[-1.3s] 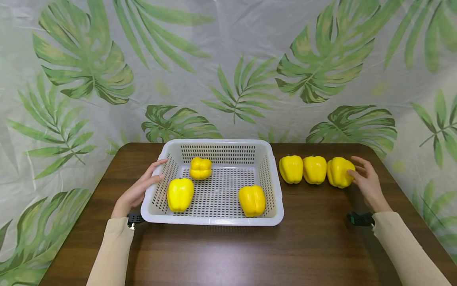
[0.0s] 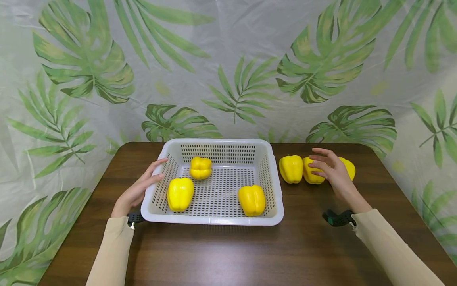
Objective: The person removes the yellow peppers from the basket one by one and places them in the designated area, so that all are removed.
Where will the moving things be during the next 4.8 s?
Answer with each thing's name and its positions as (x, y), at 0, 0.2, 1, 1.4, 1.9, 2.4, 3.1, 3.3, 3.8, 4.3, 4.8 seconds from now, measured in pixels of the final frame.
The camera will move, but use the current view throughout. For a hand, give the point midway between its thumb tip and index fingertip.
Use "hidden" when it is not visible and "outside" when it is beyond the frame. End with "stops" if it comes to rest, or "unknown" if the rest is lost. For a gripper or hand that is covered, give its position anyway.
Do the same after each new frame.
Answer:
yellow bell pepper: (252, 200) (252, 200) (252, 200) (252, 200) (250, 199) (248, 200) (242, 203) (241, 204) (239, 203) (240, 192) (246, 186)
right hand: (314, 155) (303, 156) (271, 164) (256, 173) (246, 183) (247, 191) (241, 199) (241, 199) (239, 198) (243, 184) (250, 177)

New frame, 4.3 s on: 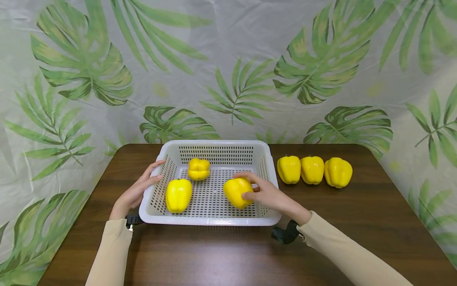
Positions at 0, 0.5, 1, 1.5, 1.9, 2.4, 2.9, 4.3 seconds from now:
yellow bell pepper: (239, 193) (244, 186) (256, 179) (272, 175) (283, 174) (292, 175) (295, 187) (297, 195)
right hand: (241, 185) (248, 178) (261, 170) (277, 166) (288, 165) (298, 167) (302, 178) (307, 184)

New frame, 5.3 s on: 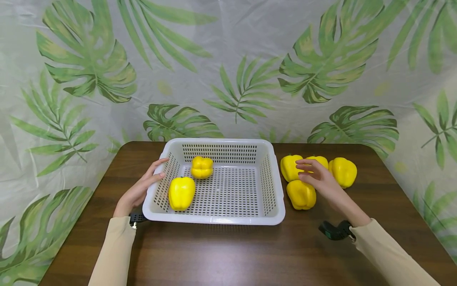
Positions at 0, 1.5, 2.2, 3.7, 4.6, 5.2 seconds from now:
yellow bell pepper: (182, 193) (182, 193) (182, 193) (182, 193) (188, 188) (200, 181)
right hand: (300, 168) (232, 168) (205, 179) (187, 185) (194, 180) (208, 172)

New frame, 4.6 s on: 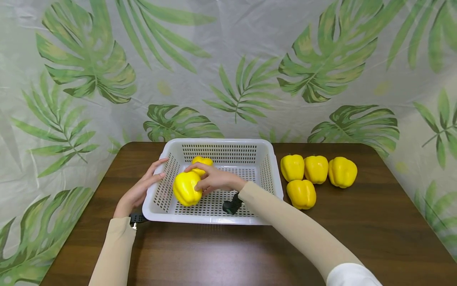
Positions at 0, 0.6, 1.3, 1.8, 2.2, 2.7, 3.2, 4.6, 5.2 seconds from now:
yellow bell pepper: (188, 188) (200, 181) (217, 172) (232, 168) (243, 166) (258, 165) (273, 166) (314, 175) (327, 184)
right hand: (194, 181) (208, 172) (225, 163) (239, 159) (250, 157) (265, 156) (280, 156) (322, 166) (334, 174)

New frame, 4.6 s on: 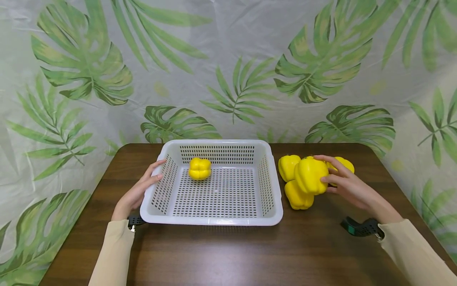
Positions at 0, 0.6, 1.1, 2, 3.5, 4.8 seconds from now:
yellow bell pepper: (311, 176) (324, 184) (329, 192) (326, 198) stops
right hand: (319, 166) (331, 174) (335, 180) (331, 188) (313, 161) (245, 153)

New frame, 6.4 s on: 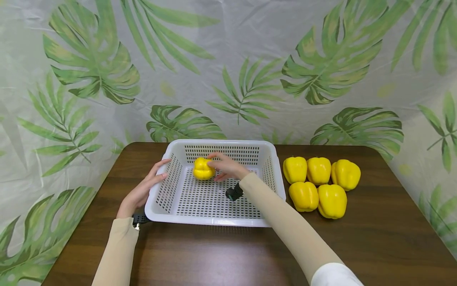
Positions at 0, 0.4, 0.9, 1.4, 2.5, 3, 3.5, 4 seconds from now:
yellow bell pepper: (204, 168) (204, 170) (204, 175) (204, 174) (232, 165) (247, 164) (264, 166) (283, 170)
right hand: (211, 160) (210, 163) (207, 167) (207, 167) (236, 157) (253, 156) (270, 159) (290, 163)

